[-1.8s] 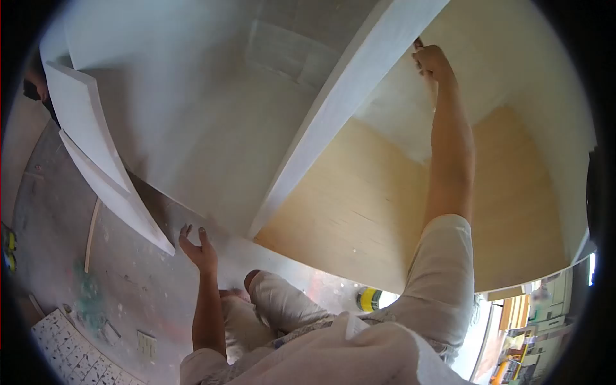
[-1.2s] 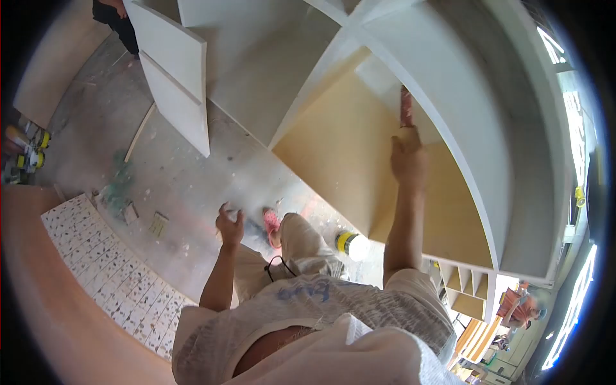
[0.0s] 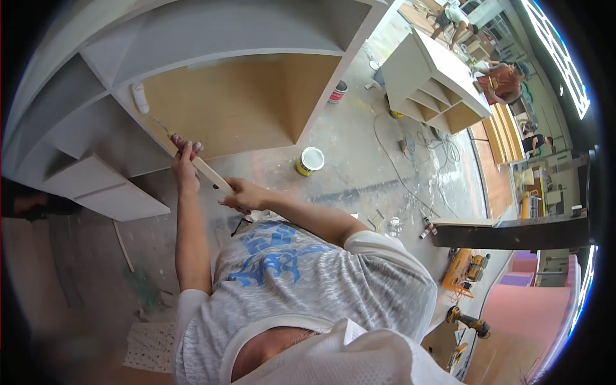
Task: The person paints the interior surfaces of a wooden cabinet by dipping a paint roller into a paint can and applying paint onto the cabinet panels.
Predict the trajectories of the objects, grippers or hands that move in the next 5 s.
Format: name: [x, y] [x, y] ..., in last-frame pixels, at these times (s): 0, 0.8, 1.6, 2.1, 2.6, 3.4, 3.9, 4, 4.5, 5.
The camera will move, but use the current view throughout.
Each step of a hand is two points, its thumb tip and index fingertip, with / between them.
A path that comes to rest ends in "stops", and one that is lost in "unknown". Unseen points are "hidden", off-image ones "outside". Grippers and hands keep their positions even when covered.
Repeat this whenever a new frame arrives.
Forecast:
paint roller with red grip and wooden extension handle: [180, 142] [162, 61] [184, 75] [223, 153] [253, 146] [246, 138] [247, 145] [245, 151] [261, 170] [312, 175]
left hand: [189, 143]/[191, 141] [233, 268]/[234, 269] [205, 239]/[204, 242] [240, 302]/[239, 300] [234, 289]/[230, 289] [213, 255]/[206, 254] [131, 187]/[127, 180] [101, 158]/[97, 151] [163, 123]/[155, 84] [386, 184]/[407, 145]
right hand: [221, 201]/[222, 192] [185, 78]/[186, 79] [205, 105]/[203, 100] [250, 192]/[254, 191] [262, 178]/[266, 179] [258, 163]/[261, 164] [250, 181]/[253, 186] [249, 190]/[252, 194] [268, 217]/[274, 216] [322, 215]/[326, 218]

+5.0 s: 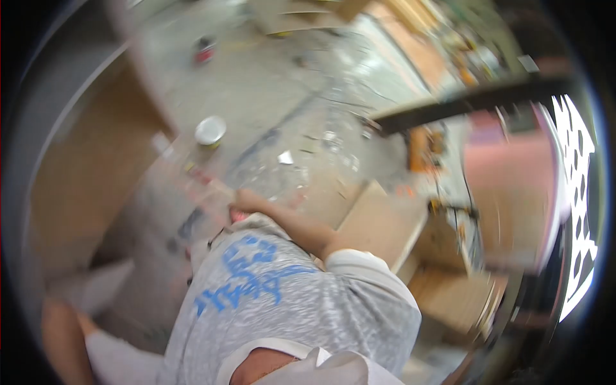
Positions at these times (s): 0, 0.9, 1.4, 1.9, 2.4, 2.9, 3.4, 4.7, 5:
paint roller with red grip and wooden extension handle: [197, 174] [211, 139] [207, 142] [205, 143] [202, 147] [221, 158] [224, 157] [39, 166] [31, 152]
left hand: [147, 305]/[103, 288] [243, 234]/[235, 246] [247, 237]/[235, 244] [239, 239]/[227, 245] [238, 241]/[227, 247] [229, 243]/[218, 250] [228, 252]/[214, 254] [245, 266]/[249, 269] [225, 240]/[225, 244]
right hand: [230, 206]/[239, 203] [220, 143]/[221, 144] [210, 140]/[211, 141] [214, 144]/[213, 145] [211, 149]/[213, 152] [232, 169]/[235, 171] [236, 171]/[241, 173] [52, 163]/[54, 157] [46, 149]/[46, 144]

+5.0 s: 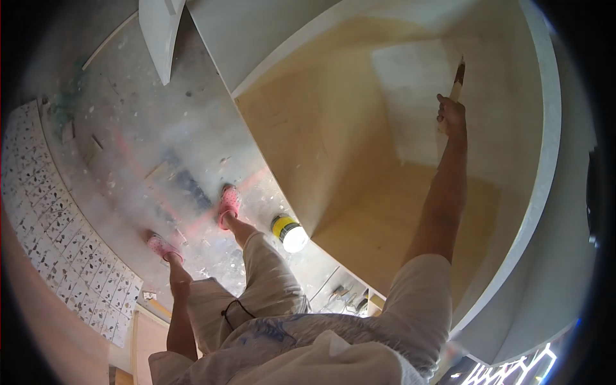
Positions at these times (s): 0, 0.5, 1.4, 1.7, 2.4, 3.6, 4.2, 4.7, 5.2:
paint roller with red grip and wooden extension handle: [460, 73] [407, 186] [410, 176] [436, 78] [450, 85] [357, 207] [313, 227] [299, 313] [252, 318]
left hand: [188, 278]/[181, 273] [150, 292]/[141, 285] [143, 300]/[135, 294] [173, 282]/[167, 278] [188, 270]/[179, 266] [128, 323]/[119, 318] [182, 243]/[179, 225] [277, 313]/[297, 301] [238, 317]/[240, 308]
right hand: [437, 96]/[443, 101] [334, 261]/[346, 257] [343, 240]/[353, 242] [416, 107]/[420, 112] [441, 111]/[445, 119] [345, 248]/[365, 237] [304, 276]/[315, 253] [206, 369]/[240, 342] [207, 368]/[212, 353]

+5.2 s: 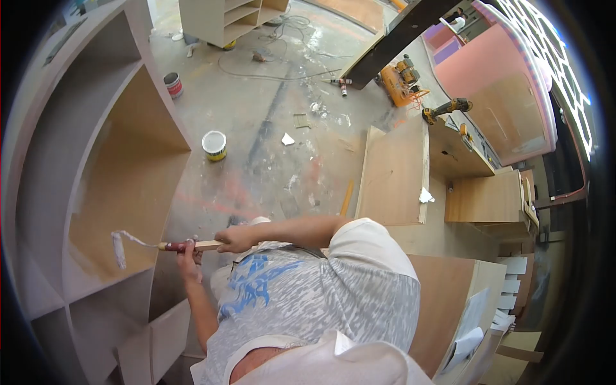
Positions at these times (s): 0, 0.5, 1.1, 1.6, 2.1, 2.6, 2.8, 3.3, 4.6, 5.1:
paint roller with red grip and wooden extension handle: [175, 247] [178, 303] [140, 345] [192, 324] [220, 263] [175, 272] [156, 274] [81, 240] [147, 265] [96, 226]
left hand: [189, 243]/[188, 241] [184, 297]/[190, 298] [150, 336]/[148, 325] [208, 322]/[203, 314] [235, 261]/[230, 257] [234, 297]/[230, 296] [261, 322]/[264, 323] [285, 302]/[288, 302] [291, 287]/[293, 289] [273, 258]/[276, 260]
right hand: [221, 252]/[220, 245] [212, 317]/[216, 315] [192, 374]/[196, 366] [255, 339]/[253, 327] [282, 279]/[280, 271] [231, 268]/[229, 260] [209, 271]/[208, 258] [109, 225]/[109, 216] [190, 246]/[188, 239] [129, 205]/[125, 204]

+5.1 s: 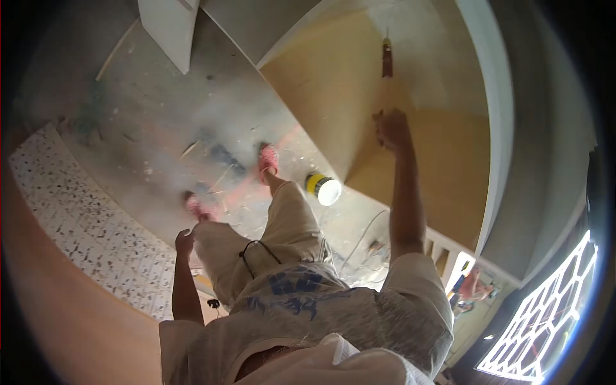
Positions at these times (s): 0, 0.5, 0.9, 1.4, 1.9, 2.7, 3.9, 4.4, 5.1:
paint roller with red grip and wooden extension handle: [387, 61] [406, 29] [349, 91] [302, 141] [328, 131] [391, 114] [339, 175] [348, 265] [343, 213]
left hand: [194, 232]/[189, 230] [230, 222]/[226, 220] [196, 225]/[190, 220] [162, 254]/[157, 249] [196, 247]/[188, 241] [197, 242]/[191, 239] [185, 233]/[179, 229] [192, 258]/[187, 251] [268, 295]/[257, 290]
right hand: [374, 124]/[376, 119] [395, 57]/[395, 61] [334, 153]/[341, 151] [290, 204]/[296, 204] [316, 199]/[322, 197] [366, 198]/[369, 191] [323, 233]/[325, 230] [337, 280]/[334, 284] [340, 215]/[337, 215]

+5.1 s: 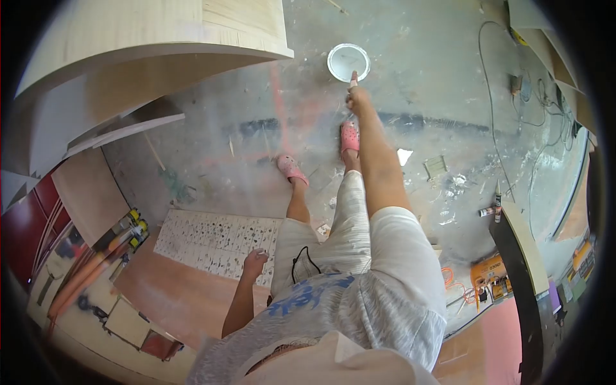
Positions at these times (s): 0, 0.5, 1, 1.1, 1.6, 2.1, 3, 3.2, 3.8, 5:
paint roller with red grip and wooden extension handle: [354, 77] [389, 63] [382, 73] [380, 75] [350, 83] [343, 75] [354, 84] [347, 95] [333, 135] [344, 170]
left hand: [268, 254]/[263, 250] [280, 248]/[276, 244] [278, 231]/[274, 228] [279, 227]/[274, 223] [275, 227]/[272, 222] [276, 230]/[273, 226] [287, 236]/[285, 230] [286, 240]/[284, 233] [282, 265]/[279, 260] [271, 264]/[269, 258]
right hand: [352, 84]/[349, 88] [388, 69]/[387, 71] [398, 94]/[401, 93] [395, 92]/[400, 92] [357, 108]/[363, 112] [372, 82]/[370, 80] [376, 102]/[372, 98] [365, 115]/[363, 111] [340, 164]/[344, 166] [353, 210]/[365, 211]

